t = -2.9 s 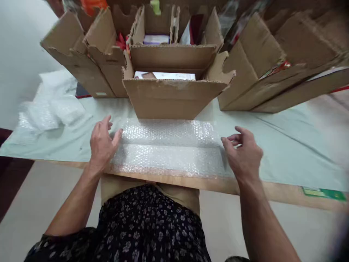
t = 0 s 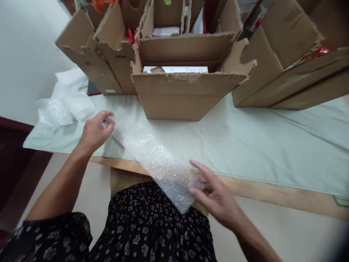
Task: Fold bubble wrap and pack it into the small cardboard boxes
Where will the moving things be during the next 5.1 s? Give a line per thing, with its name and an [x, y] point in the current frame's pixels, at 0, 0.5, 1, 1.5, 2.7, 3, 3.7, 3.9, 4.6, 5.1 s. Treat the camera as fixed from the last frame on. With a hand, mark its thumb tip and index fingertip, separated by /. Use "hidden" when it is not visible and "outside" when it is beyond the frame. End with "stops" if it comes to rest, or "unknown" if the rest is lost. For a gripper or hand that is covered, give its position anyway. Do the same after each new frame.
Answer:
long bubble wrap sheet: [155, 160] [140, 149] [129, 129] [133, 129] [138, 139] [139, 135] [147, 161] [142, 160] [174, 170] [252, 55]
left hand: [111, 122]/[112, 116] [133, 122]/[137, 119] [124, 153]/[119, 134] [128, 152]/[128, 144] [125, 147]/[127, 141] [118, 147]/[116, 138] [133, 158]/[140, 151] [134, 155]/[139, 150] [164, 173]/[168, 159] [154, 149]/[158, 144]
right hand: [190, 186]/[187, 161] [153, 180]/[146, 170] [137, 143]/[139, 130] [142, 154]/[136, 149] [143, 156]/[138, 148] [144, 148]/[138, 143] [147, 156]/[148, 151] [148, 159]/[147, 158] [177, 161]/[180, 164] [253, 37]/[273, 36]

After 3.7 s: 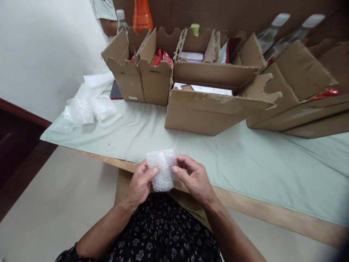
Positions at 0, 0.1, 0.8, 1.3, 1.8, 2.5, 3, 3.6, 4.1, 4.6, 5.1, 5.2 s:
long bubble wrap sheet: [161, 170] [156, 168] [187, 183] [273, 89] [247, 96] [268, 146] [287, 191] [287, 191] [287, 191] [287, 191] [287, 191] hidden
cardboard box with white carton: [212, 102] [212, 102] [212, 102] [212, 102] [212, 102] [212, 102] [210, 106] [195, 124] [277, 177] [289, 169] [301, 131] [299, 120]
left hand: [158, 165]/[160, 160] [157, 162]/[158, 158] [188, 185]/[190, 171] [173, 159]/[177, 154] [173, 158]/[178, 155] [168, 154]/[172, 153] [184, 125]/[176, 110] [165, 152]/[154, 134] [198, 151]/[209, 142] [218, 147]/[218, 129] [214, 160]/[223, 140] [215, 162]/[223, 141]
right hand: [173, 165]/[170, 161] [172, 168]/[169, 167] [205, 175]/[207, 178] [284, 76]/[298, 77] [239, 91]/[264, 93] [279, 81]/[285, 92] [228, 127]/[231, 121] [216, 153]/[218, 149] [256, 213]/[283, 206] unknown

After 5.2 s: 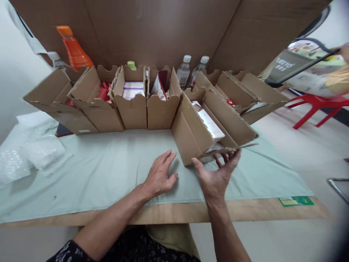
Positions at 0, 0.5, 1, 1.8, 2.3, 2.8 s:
cardboard box with white carton: [208, 130] [203, 123] [196, 104] [194, 96] stops
cardboard box with red and white pouch: [162, 98] [162, 98] [162, 98] [162, 98] [162, 98] [167, 129]
left hand: [173, 175]/[175, 153] [175, 178]/[178, 156] [173, 178]/[179, 158] [170, 166]/[173, 154] [140, 141]/[136, 135] [128, 139]/[127, 135]
right hand: [193, 158]/[240, 146] [189, 168]/[198, 152] [182, 144]/[187, 126] [168, 111]/[170, 92] [175, 115]/[172, 99] [178, 148]/[172, 146]

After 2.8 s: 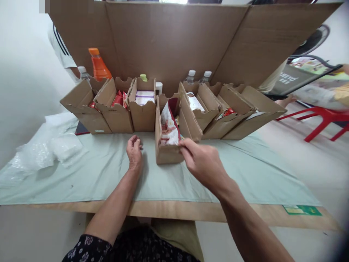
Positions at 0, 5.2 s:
cardboard box with red and white pouch: [173, 131] [164, 131]
short bubble wrap sheet: [36, 155] [118, 175]
left hand: [138, 138]/[137, 136] [109, 173]/[111, 169]

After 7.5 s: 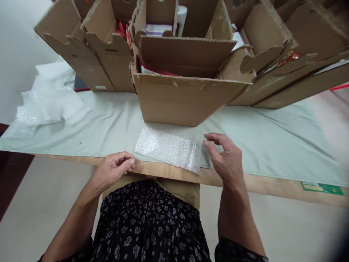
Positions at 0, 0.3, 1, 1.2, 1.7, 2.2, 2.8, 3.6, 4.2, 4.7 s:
short bubble wrap sheet: [169, 149] [169, 149] [170, 151] [169, 150] [170, 151] [178, 158] [171, 176] [178, 152] [174, 152] [174, 152]
left hand: [137, 158]/[138, 161] [152, 154]/[156, 152] [164, 160]/[170, 159] [166, 161]/[169, 159] [162, 157]/[166, 149] [139, 148]/[146, 149] [140, 169]/[142, 163] [145, 143]/[150, 138] [159, 154]/[166, 145] [151, 157]/[161, 148]
right hand: [204, 141]/[202, 137] [197, 149]/[198, 143] [199, 147]/[196, 142] [190, 150]/[191, 145] [195, 153]/[194, 158] [218, 171]/[218, 174] [212, 199]/[204, 182] [204, 136]/[204, 132] [188, 147]/[188, 142] [197, 172]/[196, 157]

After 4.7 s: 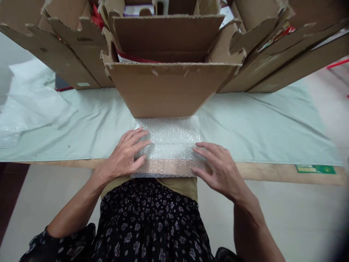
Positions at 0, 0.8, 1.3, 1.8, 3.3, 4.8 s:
short bubble wrap sheet: [166, 147] [169, 155] [168, 148] [165, 148] [152, 146] [153, 147]
left hand: [143, 154]/[153, 144] [140, 169]/[147, 164] [139, 146]/[139, 142] [136, 145]/[134, 147] [141, 163]/[137, 143] [141, 154]/[144, 150]
right hand: [191, 165]/[189, 150] [209, 168]/[205, 167] [198, 144]/[200, 140] [188, 144]/[192, 146] [163, 169]/[166, 146] [163, 158]/[159, 151]

